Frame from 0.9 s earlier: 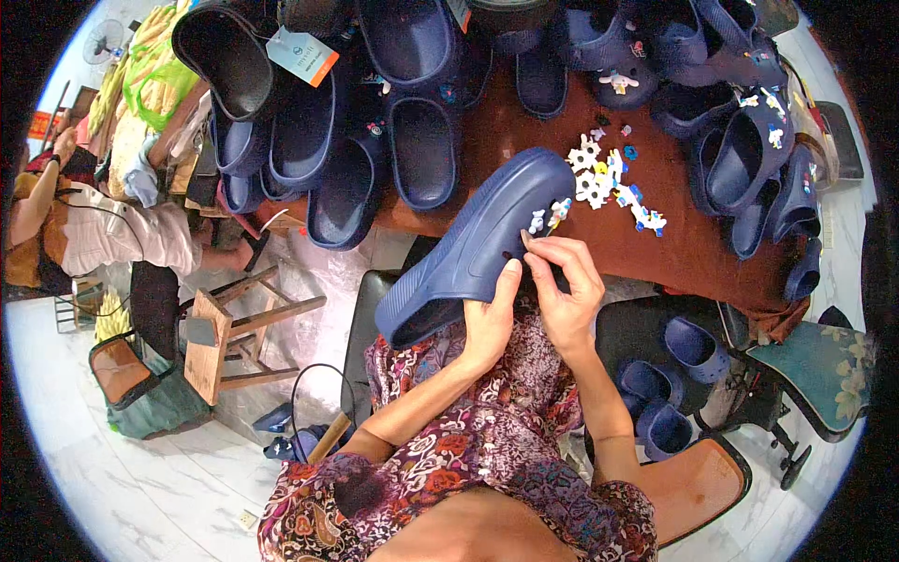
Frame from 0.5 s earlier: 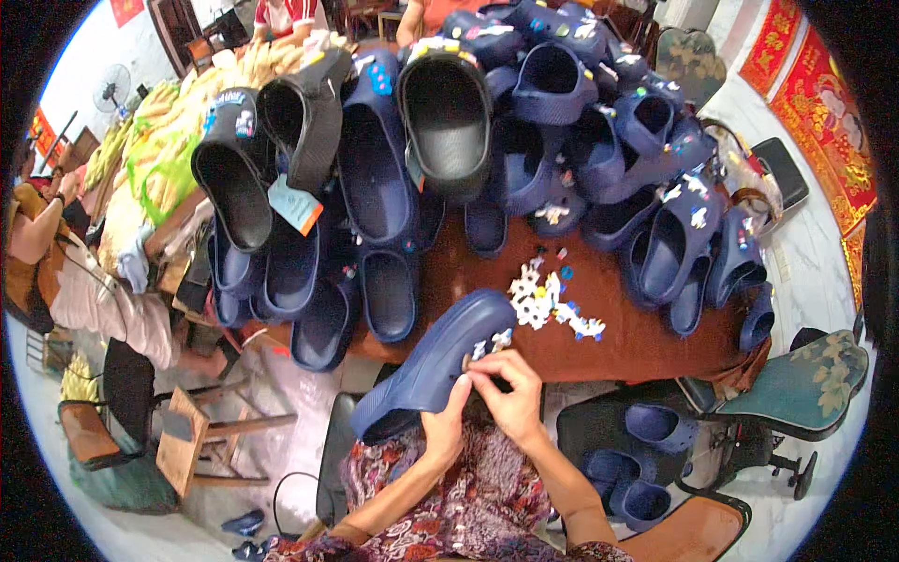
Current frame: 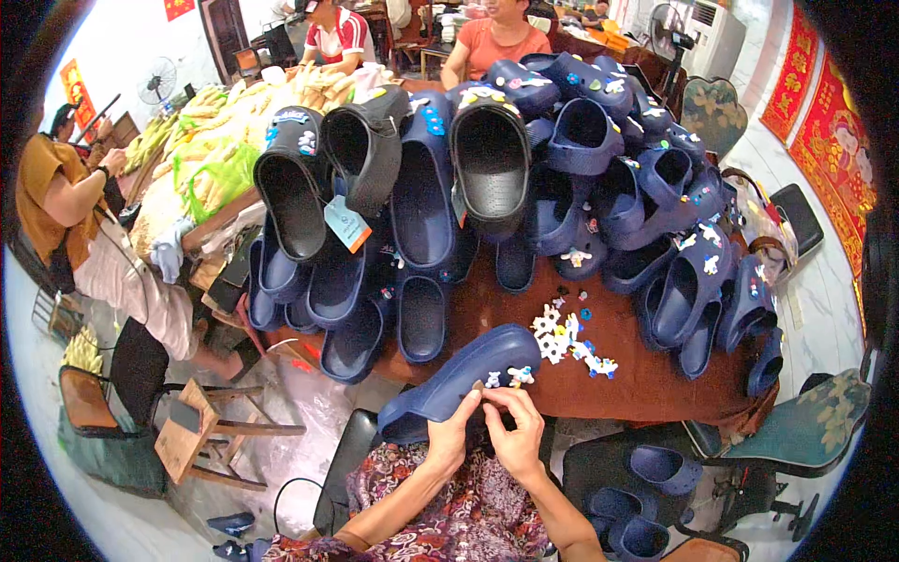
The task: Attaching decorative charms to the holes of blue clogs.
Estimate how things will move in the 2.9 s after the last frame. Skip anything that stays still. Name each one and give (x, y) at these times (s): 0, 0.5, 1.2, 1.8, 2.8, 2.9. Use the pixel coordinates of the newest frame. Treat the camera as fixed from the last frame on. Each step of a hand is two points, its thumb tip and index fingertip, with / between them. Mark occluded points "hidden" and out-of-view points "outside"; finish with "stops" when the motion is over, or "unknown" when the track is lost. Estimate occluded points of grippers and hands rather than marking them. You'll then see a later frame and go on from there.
blue clog with cartoon charms: (458, 379) (461, 387) (459, 394) (472, 398) (485, 388) (485, 387)
small tan charm: (478, 386) (477, 386) (497, 392) (482, 392) (474, 379) (475, 378)
left hand: (476, 394)/(471, 382) (473, 390)/(474, 382) (492, 404)/(484, 385) (476, 401)/(471, 387) (461, 391)/(469, 382) (460, 391)/(469, 383)
right hand: (488, 407)/(488, 392) (471, 422)/(480, 389) (500, 397)/(521, 342) (512, 382)/(526, 349) (577, 311)/(571, 293) (576, 309)/(569, 290)

